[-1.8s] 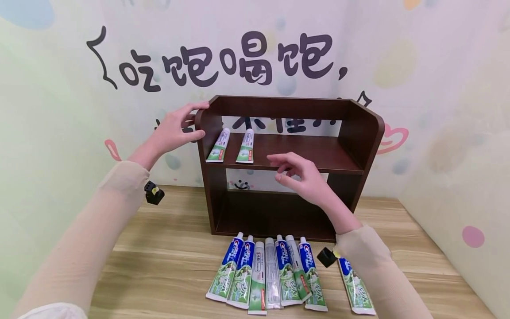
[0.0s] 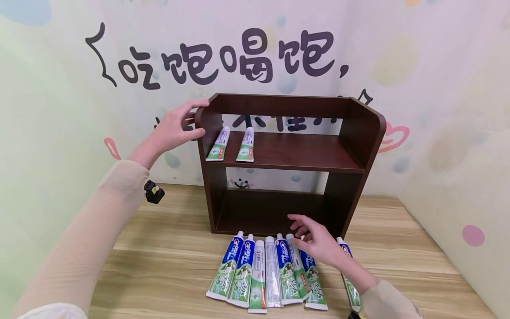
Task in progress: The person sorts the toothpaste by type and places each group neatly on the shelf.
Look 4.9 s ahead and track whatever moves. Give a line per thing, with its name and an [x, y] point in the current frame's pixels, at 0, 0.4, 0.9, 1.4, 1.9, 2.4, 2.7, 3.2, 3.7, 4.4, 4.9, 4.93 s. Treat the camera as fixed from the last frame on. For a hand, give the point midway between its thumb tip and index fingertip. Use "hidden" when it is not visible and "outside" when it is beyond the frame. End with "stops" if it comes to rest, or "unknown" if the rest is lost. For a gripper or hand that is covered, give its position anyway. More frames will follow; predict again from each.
white and green toothpaste tube: [298, 268] [298, 268] [298, 268] [298, 268] [300, 267] [299, 267] [299, 267] [298, 268] [298, 268] [298, 266] [295, 256] [295, 255]
blue and green Crest toothpaste tube: [311, 274] [311, 274] [311, 274] [313, 275] [320, 274] stops
right hand: [288, 228] [288, 237] [290, 246] [293, 251] [298, 255] [294, 257] [292, 258] [291, 257] [290, 256] [293, 252] [290, 243] [290, 243]

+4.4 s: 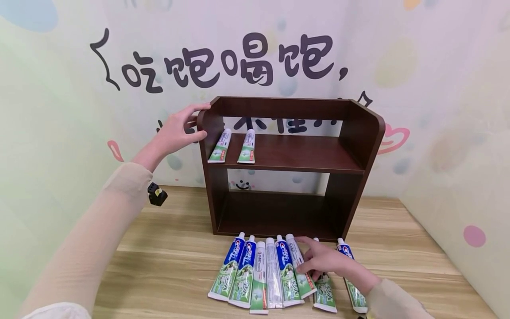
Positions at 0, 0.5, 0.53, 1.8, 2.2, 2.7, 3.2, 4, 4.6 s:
white and green toothpaste tube: [299, 267] [296, 256] [296, 255] [290, 231] [287, 217] [284, 199] [283, 178] [282, 147] [281, 134]
right hand: [294, 253] [291, 244] [291, 243] [287, 220] [286, 206] [283, 188] [282, 168] [283, 140] [282, 127]

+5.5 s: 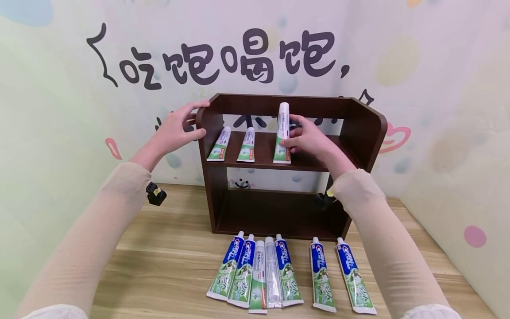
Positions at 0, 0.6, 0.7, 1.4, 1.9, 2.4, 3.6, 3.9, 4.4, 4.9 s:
white and green toothpaste tube: [283, 135] [282, 139] [282, 140] [280, 145] stops
right hand: [283, 129] [283, 134] [283, 135] [280, 139] [279, 142] [281, 142] stops

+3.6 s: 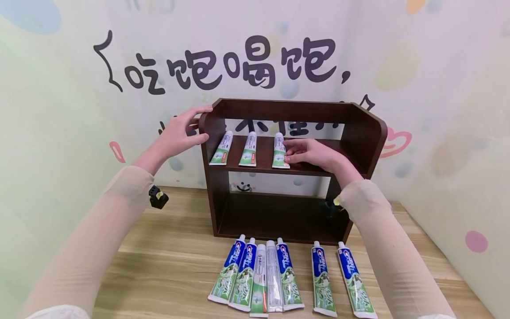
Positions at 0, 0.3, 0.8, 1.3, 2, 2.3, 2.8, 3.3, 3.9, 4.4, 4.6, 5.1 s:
right hand: [282, 150] [282, 150] [283, 150] [283, 150] [286, 138] [285, 143] [283, 150] [279, 164] [275, 183] [270, 200] [269, 205] [264, 221]

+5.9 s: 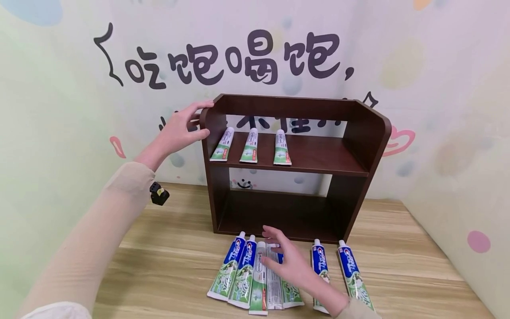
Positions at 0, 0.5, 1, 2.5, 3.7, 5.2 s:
blue and green Crest toothpaste tube: [288, 274] [288, 274] [293, 272] [299, 272] [301, 273] [303, 274]
right hand: [261, 241] [263, 255] [269, 263] [263, 267] [268, 268] [274, 261]

